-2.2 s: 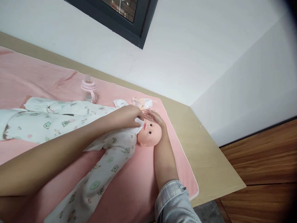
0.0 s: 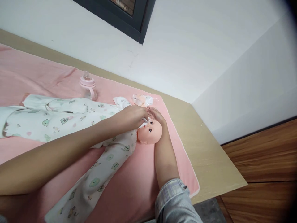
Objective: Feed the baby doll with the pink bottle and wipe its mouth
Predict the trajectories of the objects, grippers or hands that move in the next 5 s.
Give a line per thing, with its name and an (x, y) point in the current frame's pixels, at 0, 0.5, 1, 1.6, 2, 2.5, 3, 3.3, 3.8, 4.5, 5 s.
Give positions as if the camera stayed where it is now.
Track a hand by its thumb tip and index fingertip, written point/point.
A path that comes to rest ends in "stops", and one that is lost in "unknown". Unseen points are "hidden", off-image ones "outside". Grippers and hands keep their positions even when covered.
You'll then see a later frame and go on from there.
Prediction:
white wipe: (144, 123) (143, 121) (141, 119) (141, 122) (140, 120) (141, 119) (142, 122) (144, 124) (143, 121) (136, 106) (143, 105)
left hand: (140, 119)/(143, 125) (139, 117)/(143, 122) (138, 119)/(141, 121) (138, 123)/(139, 126) (138, 121)/(139, 124) (139, 117)/(140, 121) (141, 118)/(142, 123) (141, 120)/(140, 126) (140, 117)/(143, 123) (135, 104)/(138, 103) (134, 102)/(133, 91)
right hand: (149, 108)/(148, 108) (149, 108)/(148, 108) (149, 108)/(148, 108) (148, 108)/(148, 108) (148, 108)/(148, 108) (149, 108)/(148, 108) (149, 108)/(148, 108) (149, 108)/(148, 108) (148, 108)/(148, 108) (149, 103)/(150, 105) (148, 101)/(148, 104)

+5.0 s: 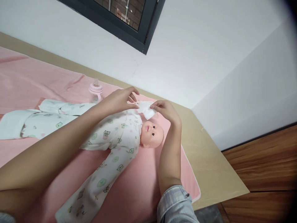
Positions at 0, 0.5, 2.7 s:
pink baby bottle: (96, 92) hidden (105, 85)
white wipe: (146, 110) (154, 112) (147, 104)
left hand: (139, 108)/(138, 97) (129, 91)/(126, 89) (110, 88)/(106, 77)
right hand: (151, 106)/(151, 110) (156, 110)/(155, 108) (160, 109)/(163, 106)

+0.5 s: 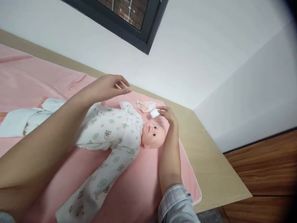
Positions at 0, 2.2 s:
white wipe: (155, 113) (148, 104)
left hand: (131, 91)/(128, 89) (112, 88)/(109, 76)
right hand: (158, 111)/(156, 108) (162, 109)/(165, 106)

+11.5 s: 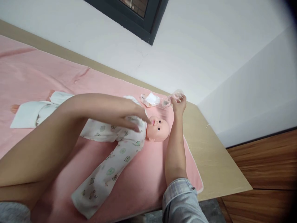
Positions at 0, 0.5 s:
pink baby bottle: (170, 100) (148, 88)
clear bottle cap: (178, 95) (160, 78)
left hand: (142, 121)/(150, 121) (150, 99)/(152, 75)
right hand: (172, 98)/(179, 93) (148, 88)/(159, 75)

